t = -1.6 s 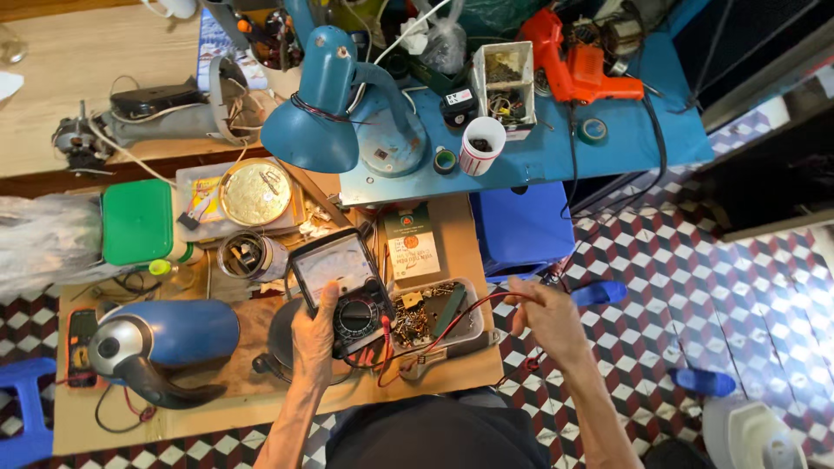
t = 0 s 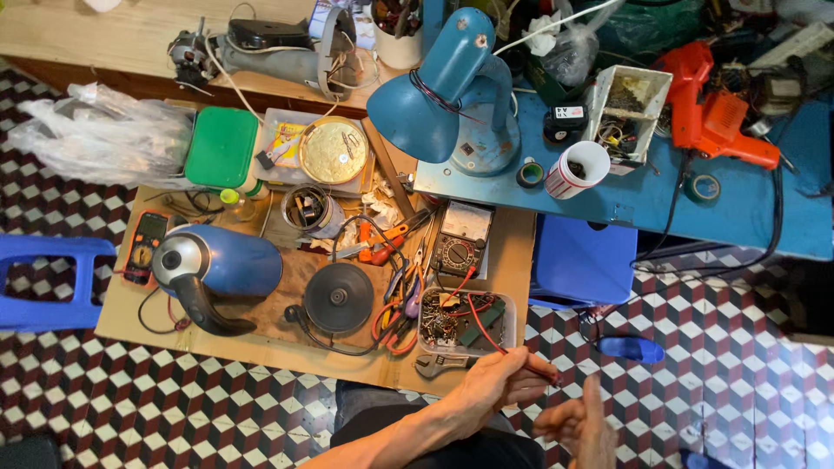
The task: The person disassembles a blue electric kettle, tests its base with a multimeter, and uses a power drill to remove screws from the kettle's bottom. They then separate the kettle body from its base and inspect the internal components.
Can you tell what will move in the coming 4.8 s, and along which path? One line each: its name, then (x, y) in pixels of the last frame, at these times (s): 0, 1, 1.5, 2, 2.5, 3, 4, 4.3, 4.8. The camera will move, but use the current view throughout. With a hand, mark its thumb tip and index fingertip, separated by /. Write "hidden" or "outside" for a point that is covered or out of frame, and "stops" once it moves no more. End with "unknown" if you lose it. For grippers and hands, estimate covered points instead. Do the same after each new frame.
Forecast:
red test probe: (541, 371) (404, 411) (341, 430) (336, 403) (341, 389) (310, 378) (299, 422) (299, 421) (308, 358)
black test probe: (538, 377) (408, 410) (348, 426) (349, 382) (359, 371) (330, 370) (304, 400) (306, 401) (337, 355)
left hand: (520, 353)/(546, 377) outside (350, 387)/(374, 410) (309, 355)/(311, 366) (286, 340)/(291, 349) (308, 359)/(315, 319) (264, 425)/(284, 404) (260, 427)/(279, 408) (291, 356)/(293, 355)
right hand: (572, 359)/(545, 363) outside (339, 461)/(347, 455) (340, 403)/(336, 409) (343, 390)/(347, 392) (310, 382)/(319, 382) (299, 425)/(309, 429) (303, 425)/(309, 426) (315, 365)/(325, 351)

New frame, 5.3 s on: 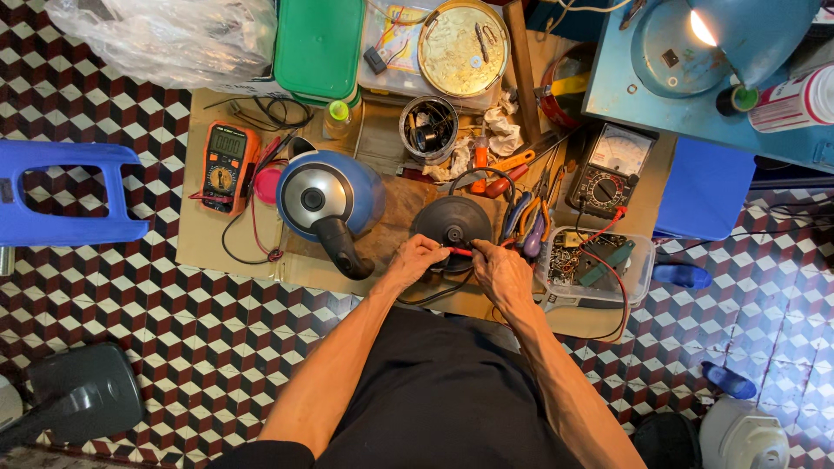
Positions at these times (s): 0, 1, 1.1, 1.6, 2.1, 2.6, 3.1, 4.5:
red test probe: (463, 253) (458, 271) (459, 272) (451, 277) (449, 280) hidden hidden hidden
black test probe: (500, 245) (493, 269) (494, 268) (470, 280) (463, 292) (453, 297) (455, 291) (468, 279)
left hand: (446, 252)/(436, 250) (440, 270)/(430, 267) (440, 271)/(430, 268) (438, 276)/(428, 273) (440, 283)/(429, 275) (446, 301)/(440, 283) (445, 295)/(442, 263) (456, 286)/(454, 259)
right hand: (478, 252)/(476, 242) (476, 292)/(475, 271) (473, 286)/(475, 268) (459, 279)/(464, 265) (454, 289)/(456, 270) (454, 294)/(454, 273) (460, 299)/(455, 268) (464, 275)/(465, 256)

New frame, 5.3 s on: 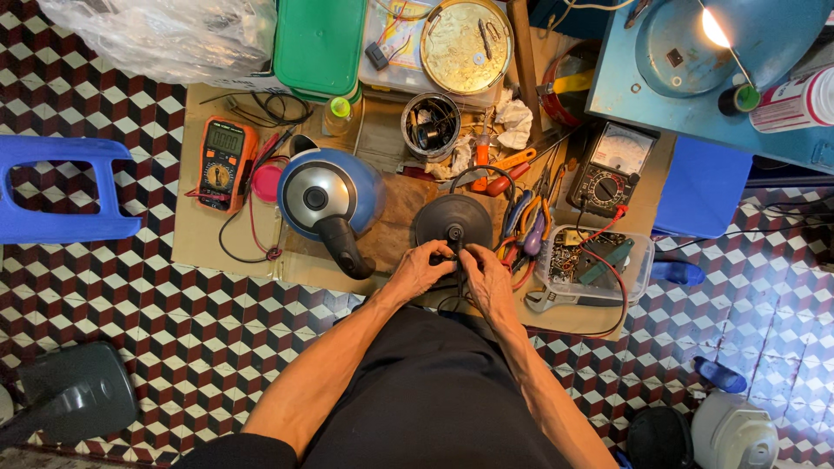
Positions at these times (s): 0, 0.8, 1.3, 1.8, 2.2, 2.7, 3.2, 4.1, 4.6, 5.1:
black test probe: (461, 263) (469, 249) (471, 252) (473, 253) (523, 239) (508, 238) (514, 234) (492, 235) (506, 231) (494, 229)
left hand: (454, 266)/(447, 256) (456, 264)/(454, 257) (458, 263)/(451, 257) (458, 259)/(461, 260) (450, 247)/(449, 250) stops
right hand: (465, 256)/(469, 251) (472, 262)/(474, 266) (476, 269)/(478, 267) (478, 270)/(478, 266) (527, 253)/(525, 231) (516, 247)/(519, 232) (497, 232)/(501, 225) (477, 231)/(478, 225) (482, 225)/(480, 222) (479, 224)/(477, 226)

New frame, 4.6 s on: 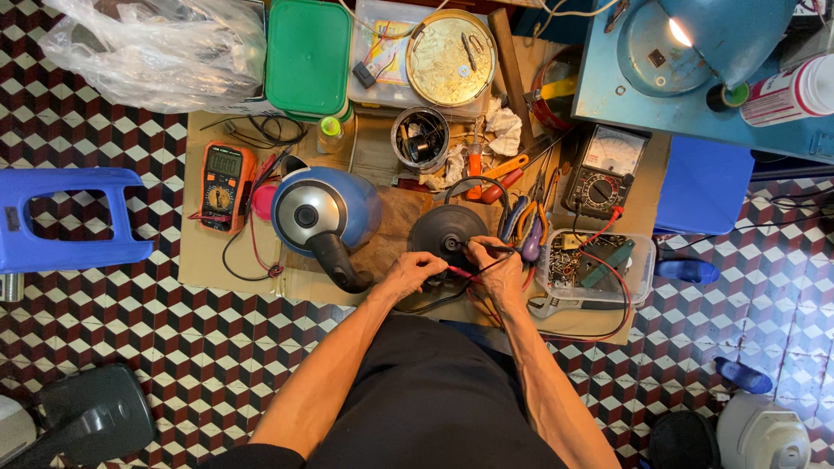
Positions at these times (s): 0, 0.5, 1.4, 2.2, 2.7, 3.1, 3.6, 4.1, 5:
red test probe: (463, 274) (458, 270) (459, 269) (460, 275) (458, 275) (455, 272) hidden hidden (562, 213)
black test probe: (498, 249) (485, 248) (489, 254) (481, 263) (481, 265) (475, 273) (459, 279) (460, 276) (558, 243)
left hand: (444, 264)/(442, 267) (444, 263)/(442, 265) (445, 261)/(444, 263) (445, 262)/(444, 264) (445, 262)/(445, 266) (444, 262)/(443, 266) (443, 262)/(443, 264) (442, 262)/(443, 266) (430, 249)/(419, 241)
right hand: (473, 244)/(471, 241) (469, 243)/(468, 245) (473, 248)/(471, 247) (468, 257)/(463, 248) (468, 259)/(462, 251) (461, 266)/(458, 253) (457, 275)/(452, 257) (457, 273)/(453, 255) (567, 245)/(572, 217)

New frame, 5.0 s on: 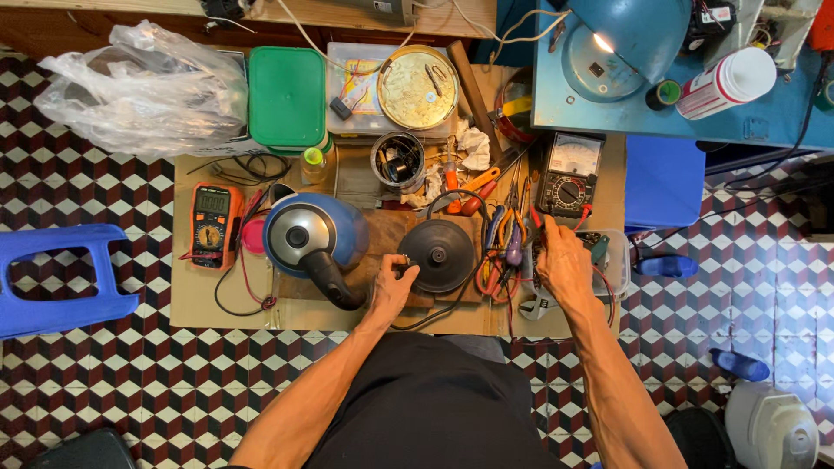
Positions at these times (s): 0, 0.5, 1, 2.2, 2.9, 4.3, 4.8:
black test probe: (537, 248) (514, 208) hidden hidden hidden hidden hidden
round black kettle base with cord: (437, 255) (432, 251) (433, 261) (719, 305) (671, 201) (660, 180) (660, 180)
blue electric kettle: (314, 234) (314, 234) (314, 234) (314, 234) hidden (334, 200) (352, 221)
left hand: (415, 268)/(404, 262) (408, 301)/(395, 280) (391, 290)/(380, 296) (728, 335)/(753, 319) (663, 210)/(667, 192) (383, 260)/(365, 264) (444, 240)/(433, 237)
right hand: (545, 247)/(545, 221) (435, 269)/(448, 239) (431, 269)/(443, 257) (709, 324)/(698, 325) (671, 198)/(674, 202) (497, 305)/(491, 291) (507, 319)/(504, 305)

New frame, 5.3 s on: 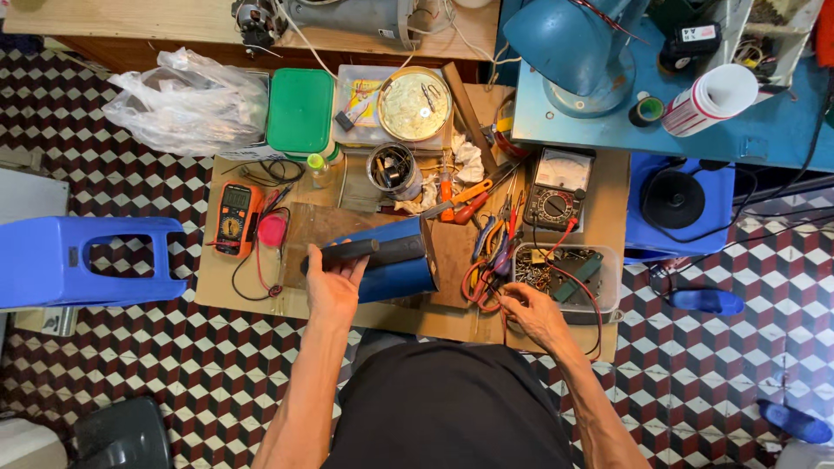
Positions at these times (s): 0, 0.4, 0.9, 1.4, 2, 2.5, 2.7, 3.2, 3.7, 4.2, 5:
blue electric kettle: (380, 262) (386, 248) (416, 236) (413, 228) (420, 232) (423, 233) (418, 232) (413, 240) (413, 235) (418, 237) (397, 230)
left hand: (309, 243)/(335, 243) (286, 261)/(319, 255) (336, 265)/(348, 262) (358, 238)/(348, 228) (401, 242)/(381, 218) (408, 257)/(375, 231) (400, 248)/(368, 228) (396, 250)/(355, 216) (398, 243)/(360, 215) (407, 245)/(370, 215) (402, 231)/(365, 201)
right hand: (503, 298)/(504, 289) (486, 278)/(486, 270) (450, 247)/(470, 216) (445, 244)/(463, 209) (452, 249)/(465, 217) (440, 242)/(458, 217) (437, 247)/(452, 215) (439, 251)/(443, 229) (426, 245)/(430, 228) (438, 253)/(441, 228) (443, 239)/(442, 216)

